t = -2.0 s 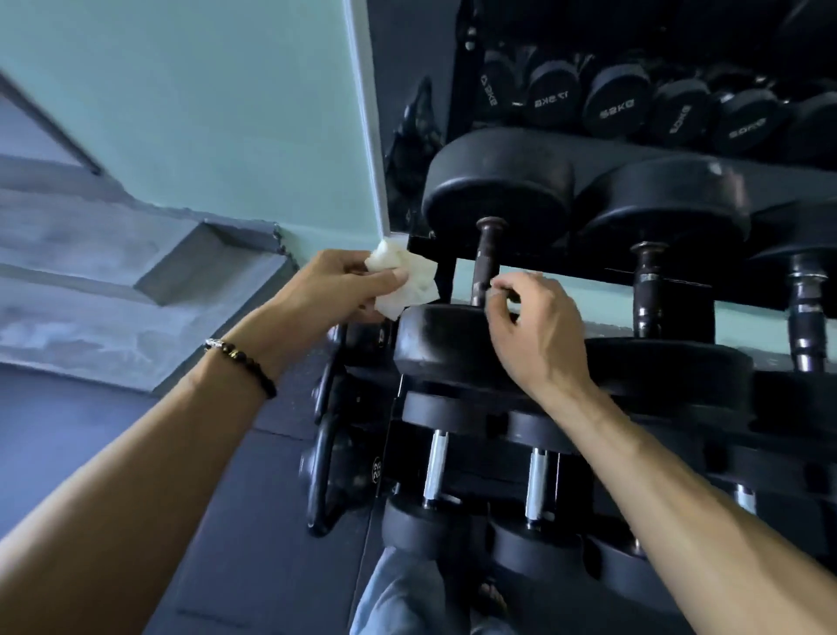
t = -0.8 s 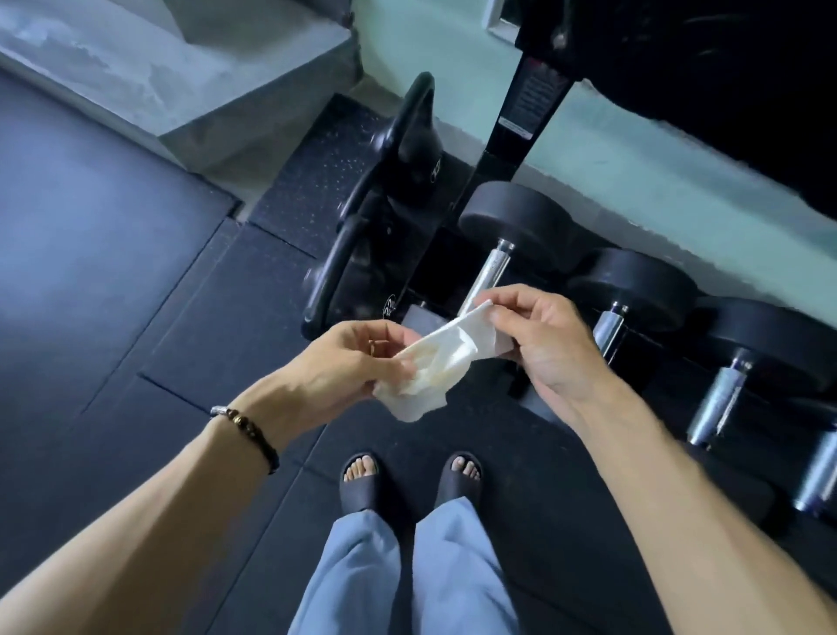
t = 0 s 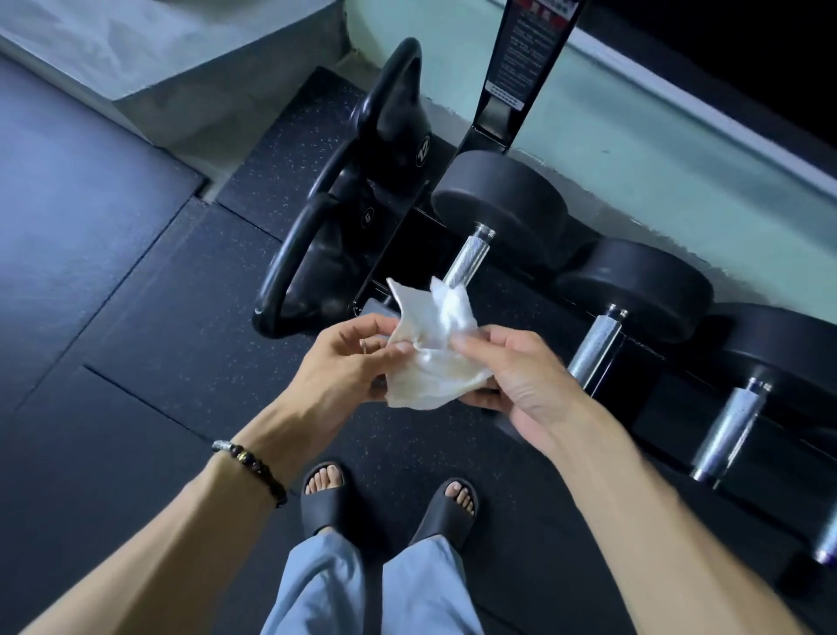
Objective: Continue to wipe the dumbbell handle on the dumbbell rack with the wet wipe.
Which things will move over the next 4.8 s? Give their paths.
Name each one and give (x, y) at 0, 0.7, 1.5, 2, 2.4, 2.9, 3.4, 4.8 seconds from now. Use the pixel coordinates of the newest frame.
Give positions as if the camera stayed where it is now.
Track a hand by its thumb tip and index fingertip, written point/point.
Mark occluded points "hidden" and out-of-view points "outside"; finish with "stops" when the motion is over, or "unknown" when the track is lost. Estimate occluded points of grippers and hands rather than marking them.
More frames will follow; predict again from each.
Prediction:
white wet wipe: (433, 347) (456, 359) (517, 267) (462, 246) (447, 281) (451, 267) (437, 290) (473, 246)
left hand: (409, 346)/(415, 348) (428, 360)/(431, 323) (412, 300)/(393, 279) (410, 302)/(405, 292) (410, 301)/(403, 293) (409, 302)/(403, 296) (409, 303)/(402, 299) (407, 303)/(407, 305)
right hand: (444, 337)/(444, 348) (472, 344)/(475, 328) (532, 275)/(516, 274) (492, 281)/(458, 262) (480, 319)/(445, 288) (469, 301)/(441, 271) (472, 303)/(435, 288) (499, 288)/(475, 250)

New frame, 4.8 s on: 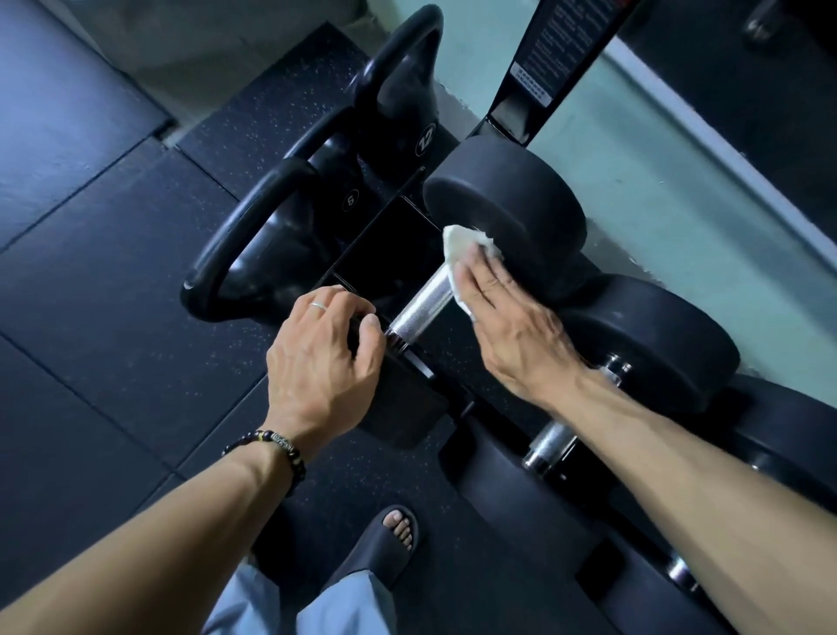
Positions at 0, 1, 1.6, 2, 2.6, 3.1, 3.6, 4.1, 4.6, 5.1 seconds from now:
white wet wipe: (464, 255) (429, 318) (446, 304) (458, 298) (447, 316) (447, 314) (425, 322) (464, 286) (442, 304) (418, 322)
left hand: (368, 314)/(369, 314) (366, 312)/(372, 322) (366, 311)/(377, 325) (371, 317)/(383, 319) (368, 324)/(381, 325) (370, 322)/(388, 330) (369, 321)/(388, 324) (370, 324)/(388, 325) (378, 327)/(385, 319) (373, 312)/(391, 298)
right hand: (486, 311)/(466, 260) (408, 330)/(411, 351) (432, 324)/(443, 355) (443, 318)/(439, 348) (444, 318)/(450, 299) (442, 297)/(453, 305) (426, 328)/(429, 332) (456, 297)/(461, 284) (447, 323)/(422, 322) (435, 334)/(422, 348)

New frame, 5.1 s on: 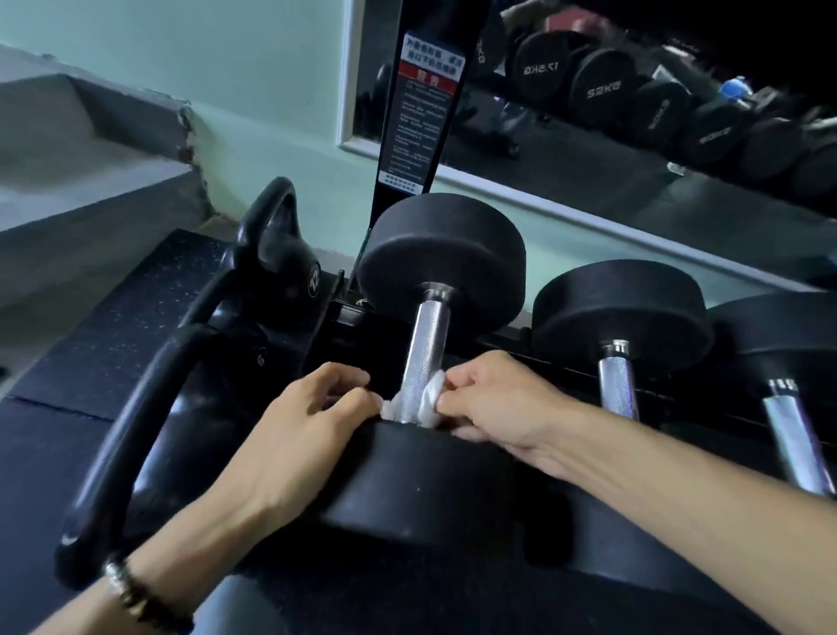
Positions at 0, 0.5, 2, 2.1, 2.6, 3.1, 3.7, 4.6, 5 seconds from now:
white wet wipe: (421, 403) (438, 338) (423, 396) (421, 385) (435, 381) (405, 359) (425, 377) (429, 348) (429, 325)
left hand: (380, 397)/(384, 384) (379, 398)/(384, 378) (372, 402)/(386, 380) (369, 400)/(383, 379) (395, 373)/(403, 357) (415, 356)/(413, 355) (431, 340)/(424, 367) (434, 323)/(444, 351) (431, 300)/(427, 346)
right hand: (444, 407)/(442, 429) (445, 347)/(435, 353) (410, 408)/(423, 418) (418, 363)/(428, 379) (451, 391)/(424, 382) (451, 385)/(439, 360) (461, 391)/(435, 389) (468, 388)/(444, 388) (470, 391)/(444, 399)

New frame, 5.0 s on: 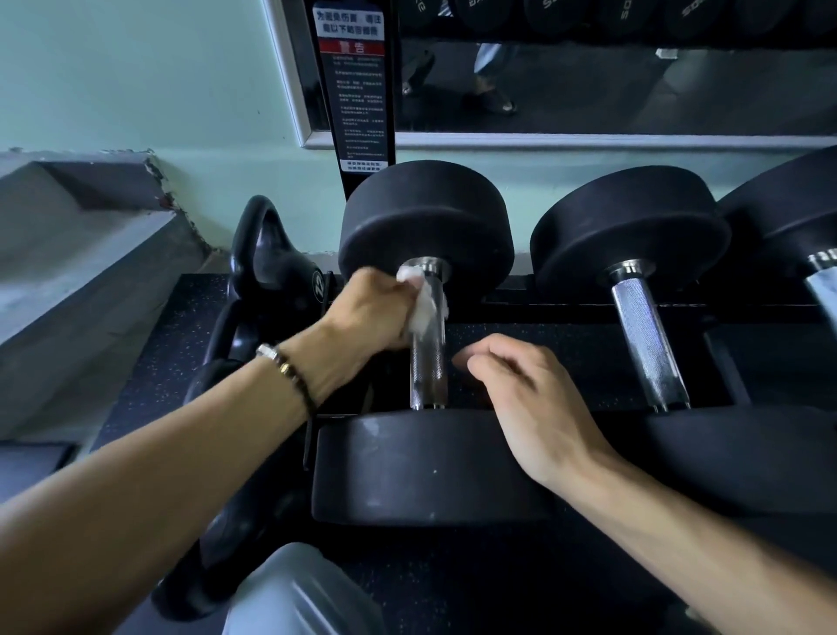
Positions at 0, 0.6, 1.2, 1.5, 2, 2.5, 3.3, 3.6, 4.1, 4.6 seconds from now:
white wet wipe: (424, 301) (412, 365) (424, 342) (423, 371) (417, 366) (417, 375) (421, 347) (424, 357) (425, 362) (432, 309)
left hand: (419, 277)/(427, 323) (417, 361)/(393, 384) (435, 349)/(437, 357) (420, 393)/(426, 404) (436, 349)/(423, 356) (445, 347)/(443, 367) (452, 306)/(456, 333) (452, 319)/(452, 338) (405, 371)/(438, 352) (431, 290)/(441, 300)
right hand: (476, 358)/(452, 372) (474, 358)/(460, 360) (478, 413)/(469, 389) (481, 412)/(471, 392) (481, 410)/(469, 400) (480, 413)/(466, 407) stops

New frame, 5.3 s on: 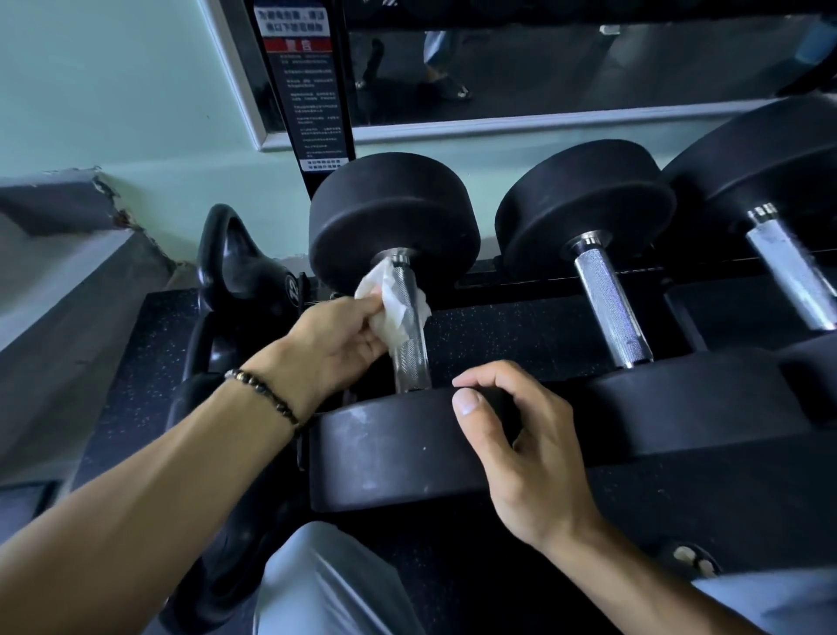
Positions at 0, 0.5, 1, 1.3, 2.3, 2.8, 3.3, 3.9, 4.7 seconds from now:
white wet wipe: (395, 302) (398, 293) (392, 314) (405, 318) (707, 266) (641, 256) (602, 278) (610, 310) (602, 264)
left hand: (387, 298)/(401, 296) (383, 291)/(396, 280) (378, 293)/(391, 292) (432, 306)/(367, 206) (683, 279)/(671, 266) (689, 314)/(646, 333) (658, 326)/(619, 331) (655, 329)/(619, 338) (638, 334)/(604, 356)
right hand: (464, 389)/(453, 393) (463, 387)/(453, 392) (464, 389)/(454, 400) (462, 350)/(493, 281) (745, 259)/(727, 249) (656, 248)/(643, 246) (648, 273)/(593, 285) (669, 300)/(609, 314) (664, 253)/(593, 272)

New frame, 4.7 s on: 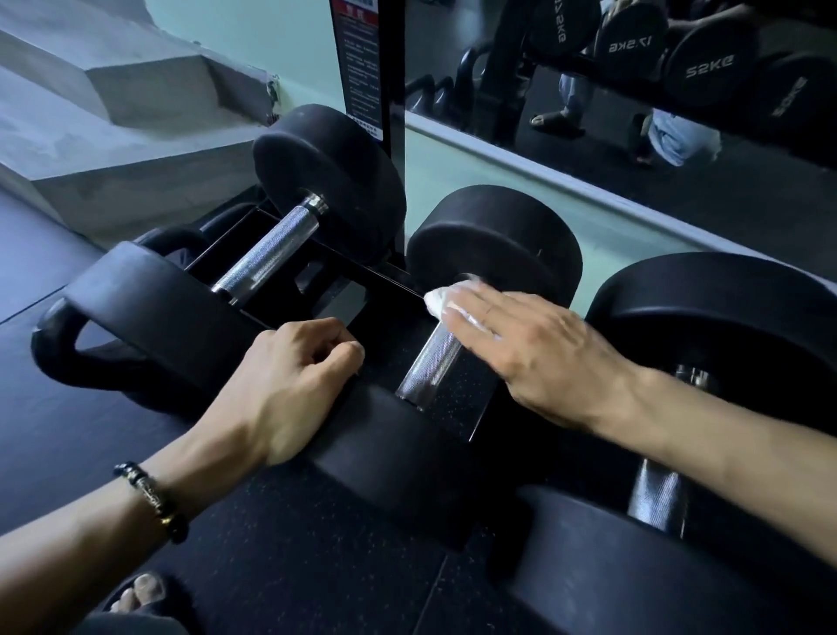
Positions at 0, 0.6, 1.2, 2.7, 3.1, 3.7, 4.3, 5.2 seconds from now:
white wet wipe: (449, 302) (438, 315) (427, 328) (469, 295) (437, 373) (452, 338) (429, 346) (465, 289)
left hand: (355, 341)/(362, 364) (340, 342)/(351, 362) (335, 342)/(356, 361) (378, 352)/(389, 360) (378, 360)/(390, 362) stops
right hand: (505, 327)/(448, 310) (463, 346)/(416, 345) (472, 336)/(424, 330) (512, 311)/(477, 297) (464, 378)/(457, 397) (474, 339)/(450, 324) (453, 351)/(431, 344) (496, 302)/(466, 288)

